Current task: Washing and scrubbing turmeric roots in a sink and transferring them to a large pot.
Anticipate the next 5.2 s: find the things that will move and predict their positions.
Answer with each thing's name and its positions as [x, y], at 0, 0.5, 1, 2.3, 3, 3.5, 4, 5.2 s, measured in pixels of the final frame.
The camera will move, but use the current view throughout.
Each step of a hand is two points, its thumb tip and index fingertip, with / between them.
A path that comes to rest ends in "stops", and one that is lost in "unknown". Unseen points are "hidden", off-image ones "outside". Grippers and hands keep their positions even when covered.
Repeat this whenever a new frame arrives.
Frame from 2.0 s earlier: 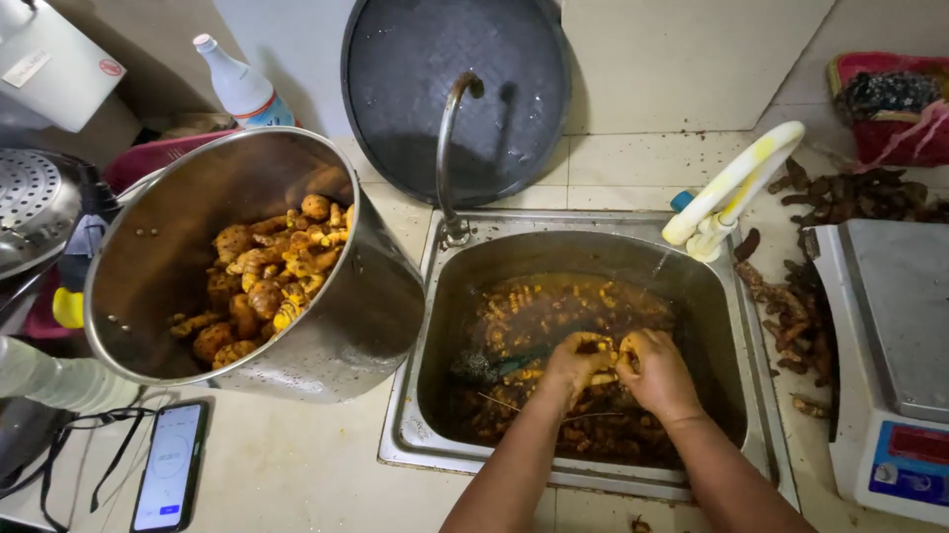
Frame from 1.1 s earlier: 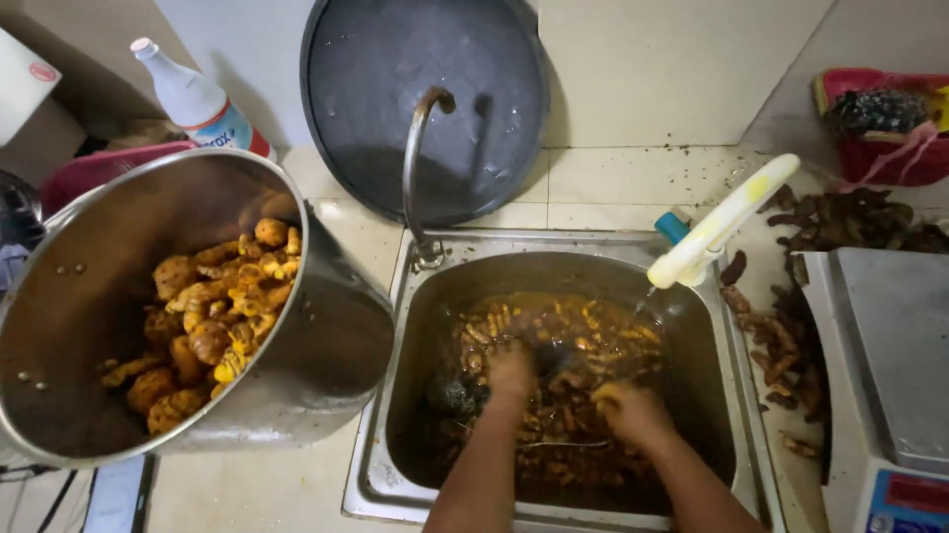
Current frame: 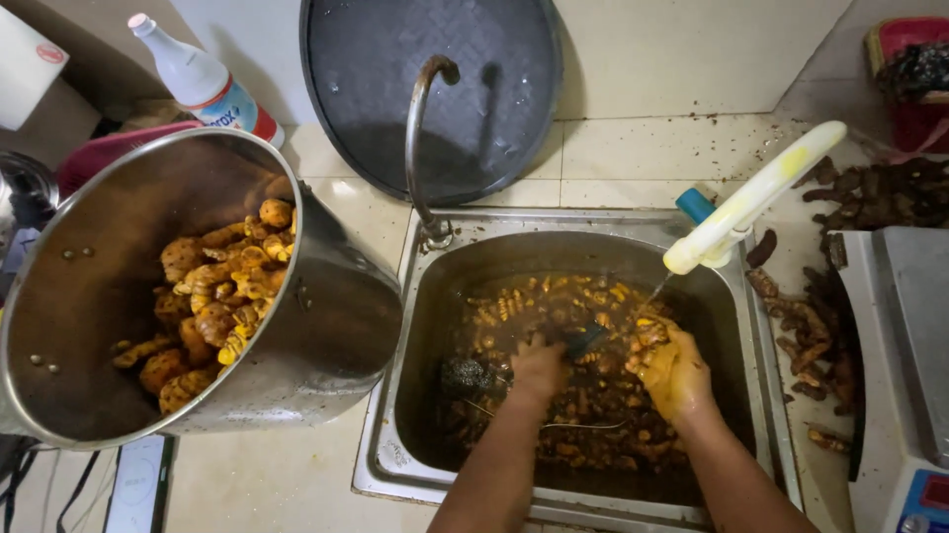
blue scrub brush with yellow bristles: [581, 342] [584, 317] [625, 319] [649, 350] [642, 357] [611, 341] [655, 366] [646, 340]
knobby turmeric root: [647, 335] [663, 343] [645, 352] [664, 361] [667, 353] [661, 338] [685, 348] [669, 352]
left hand: [570, 370]/[564, 351] [586, 351]/[576, 316] [608, 368]/[621, 314] [632, 411]/[650, 370] [628, 410]/[642, 358] [585, 394]/[616, 342] [642, 421]/[661, 361] [631, 395]/[643, 340]
right hand: [672, 322]/[650, 319] [683, 323]/[659, 321] [655, 341]/[660, 333] [654, 343]/[651, 347] [670, 322]/[652, 333] [684, 329]/[669, 321] [699, 330]/[687, 332] [679, 325]/[658, 350]

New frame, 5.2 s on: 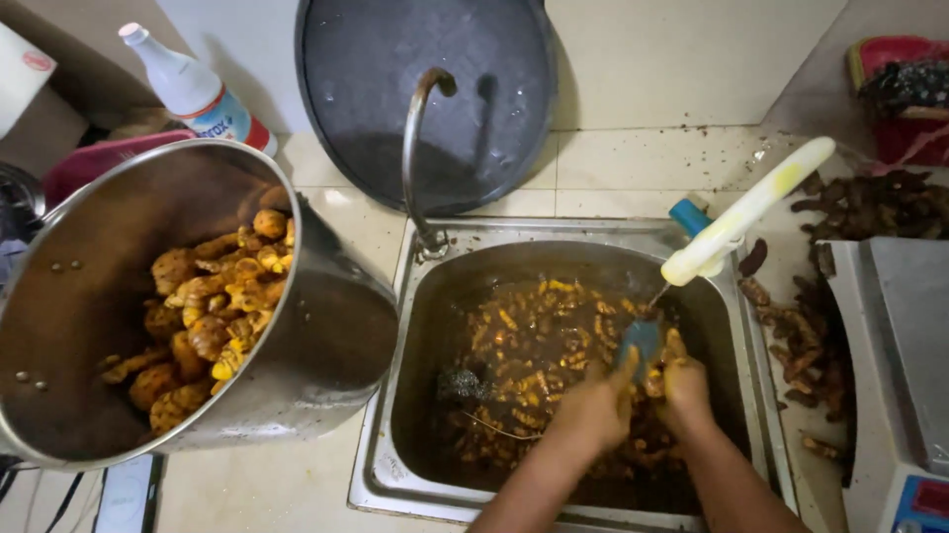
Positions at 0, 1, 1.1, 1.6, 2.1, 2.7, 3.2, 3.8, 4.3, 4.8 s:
blue scrub brush with yellow bristles: [639, 348] [556, 334] [551, 342] [538, 361] [541, 337] [494, 314] [507, 308] [550, 297] [593, 321] [613, 371]
knobby turmeric root: [663, 360] [641, 358] [588, 353] [413, 325] [198, 290] stops
rounded reddish turmeric root: hidden hidden hidden hidden hidden hidden hidden [614, 335] [611, 346] [634, 346]
left hand: [626, 403]/[638, 348] [566, 373]/[564, 356] [580, 377]/[567, 339] [297, 309]/[295, 294] [528, 375]/[521, 357] [488, 341]/[477, 321] [493, 337]/[484, 320] [525, 332]/[530, 306] [585, 373]/[587, 328] [601, 426]/[608, 374]
right hand: [671, 333]/[651, 357] [655, 330]/[640, 336] [646, 325]/[611, 328] [604, 359]/[603, 348] [603, 348]/[609, 337] [566, 338]/[563, 313] [560, 387]/[547, 342] [641, 318]/[598, 303] [613, 324]/[607, 334] [645, 326]/[627, 317]

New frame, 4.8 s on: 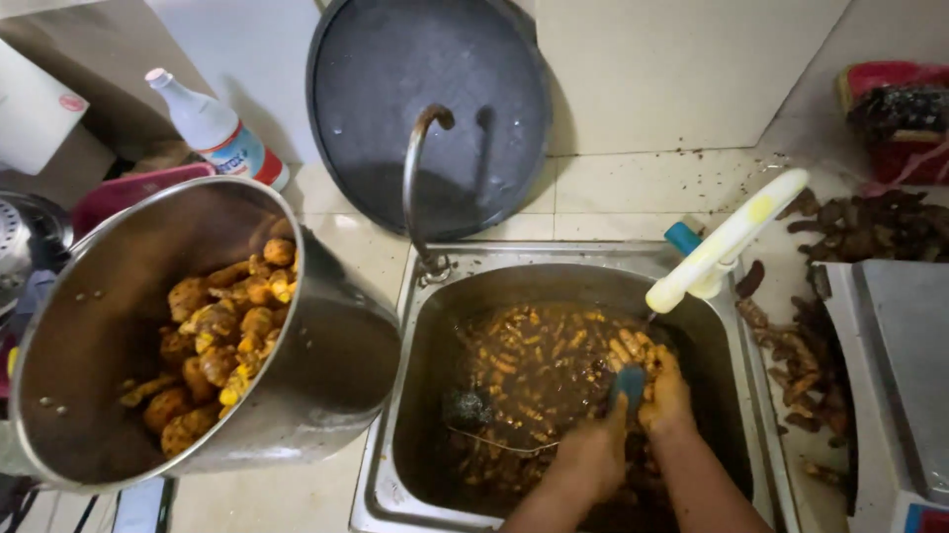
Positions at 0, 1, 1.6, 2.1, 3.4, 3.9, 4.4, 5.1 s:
blue scrub brush with yellow bristles: [627, 389] [607, 343] [609, 383] [610, 371] [612, 341] [545, 315] [606, 347] [532, 342]
rounded reddish turmeric root: [647, 364] [630, 371] [632, 375] [631, 368] hidden [646, 345] [638, 352] [627, 362]
left hand: [614, 447]/[620, 395] [612, 391]/[605, 346] [611, 433]/[604, 387] [610, 420]/[608, 373] [618, 394]/[608, 339] [550, 378]/[540, 311] [608, 403]/[602, 343] [536, 389]/[530, 346]
right hand: [657, 344]/[639, 335] [626, 347]/[623, 347] [635, 351]/[626, 339] [628, 343]/[594, 332] [633, 346]/[621, 348] [669, 340]/[634, 335] [620, 348]/[619, 344] [631, 335]/[613, 342]

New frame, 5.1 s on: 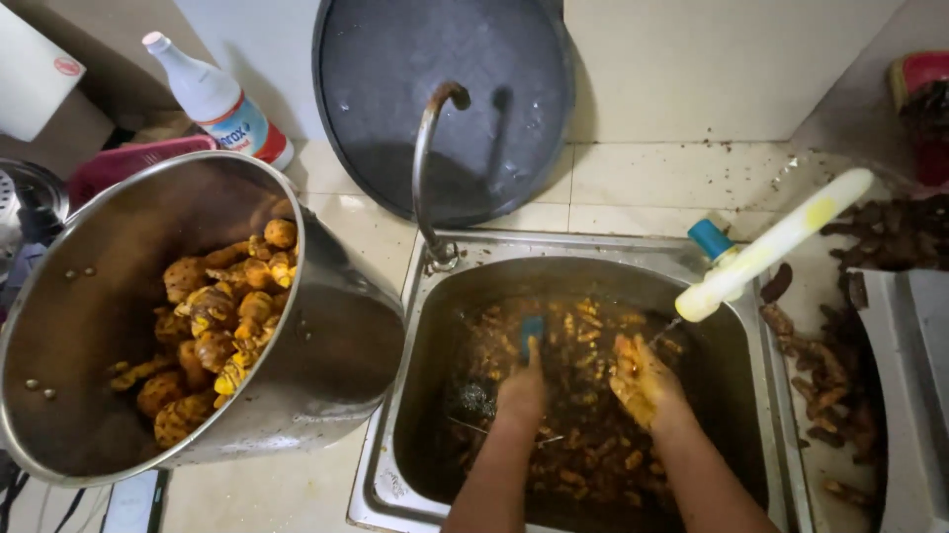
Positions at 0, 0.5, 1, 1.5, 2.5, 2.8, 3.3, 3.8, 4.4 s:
blue scrub brush with yellow bristles: [531, 336] [598, 364] [614, 369] [591, 326] [626, 380] [576, 310] [578, 355] [597, 394] [553, 365]
rounded reddish turmeric root: [629, 364] [625, 360] hidden hidden hidden [605, 360] [630, 362] [629, 367] hidden
left hand: [533, 386]/[530, 342] [597, 420]/[593, 368] [615, 424]/[611, 371] [607, 386]/[588, 329] [624, 429]/[627, 384] [579, 387]/[570, 307] [576, 407]/[576, 354] [589, 444]/[599, 398] [559, 402]/[533, 384]
right hand: [634, 336]/[615, 343] [638, 340]/[633, 321] [630, 341]/[616, 331] [609, 346]/[602, 340] [641, 341]/[629, 328] [613, 345]/[593, 334] [636, 340]/[626, 336] [636, 344]/[634, 351] [552, 380]/[548, 378]

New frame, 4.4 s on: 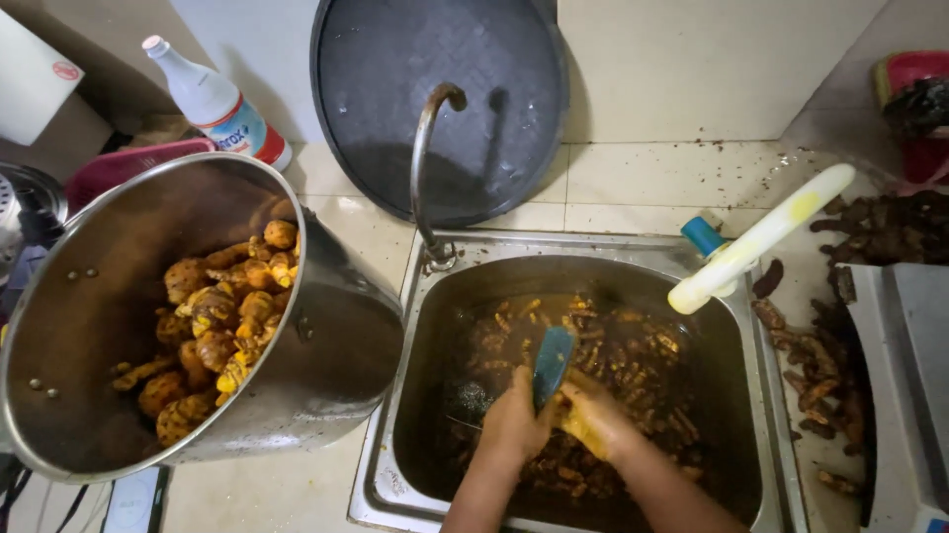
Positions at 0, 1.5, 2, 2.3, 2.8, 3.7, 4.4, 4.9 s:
blue scrub brush with yellow bristles: [552, 363] [620, 377] [598, 330] [605, 357] [549, 345] [527, 360] [630, 380] [549, 322]
rounded reddish turmeric root: hidden [648, 340] [620, 359] [621, 359] [623, 360] [639, 364] [642, 356] [644, 349]
left hand: [558, 399]/[532, 382] [612, 415]/[615, 375] [599, 381]/[591, 330] [603, 409]/[600, 353] [545, 385]/[544, 344] [535, 390]/[523, 362] [625, 432]/[623, 377] [554, 382]/[539, 333]
right hand: [551, 378]/[547, 376] [665, 333]/[644, 329] [637, 336]/[613, 363] [631, 336]/[619, 373] [627, 337]/[619, 336] [637, 343]/[631, 329] [652, 342]/[652, 329] [657, 321]/[653, 314]

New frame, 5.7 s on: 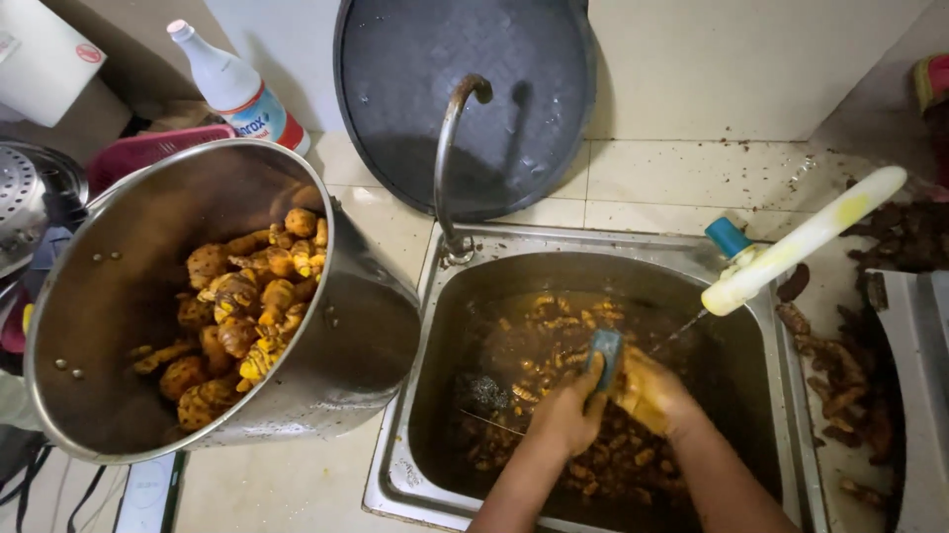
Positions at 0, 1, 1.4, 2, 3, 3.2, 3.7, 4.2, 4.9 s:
blue scrub brush with yellow bristles: [602, 358] [616, 303] [468, 212] [393, 391] [494, 399] [499, 393] [581, 337] [621, 362] [534, 339]
rounded reddish turmeric root: [624, 378] [633, 352] [480, 346] [238, 337] stops
small brown turmeric root: hidden hidden hidden hidden [600, 408] [605, 377] [619, 377] [662, 360] [673, 347]
left hand: [603, 394]/[601, 350] [635, 350]/[612, 301] [492, 341]/[461, 249] [391, 450]/[351, 377] [489, 465]/[477, 402] [500, 452]/[486, 392] [579, 387]/[570, 342] [602, 422]/[611, 356] [530, 385]/[526, 343]
right hand: [620, 353]/[613, 349] [645, 343]/[639, 328] [658, 338]/[645, 333] [593, 359]/[582, 343] [599, 422]/[586, 390] [612, 372]/[592, 350] [605, 370]/[602, 353] [667, 350]/[665, 330] [696, 328]/[679, 331]

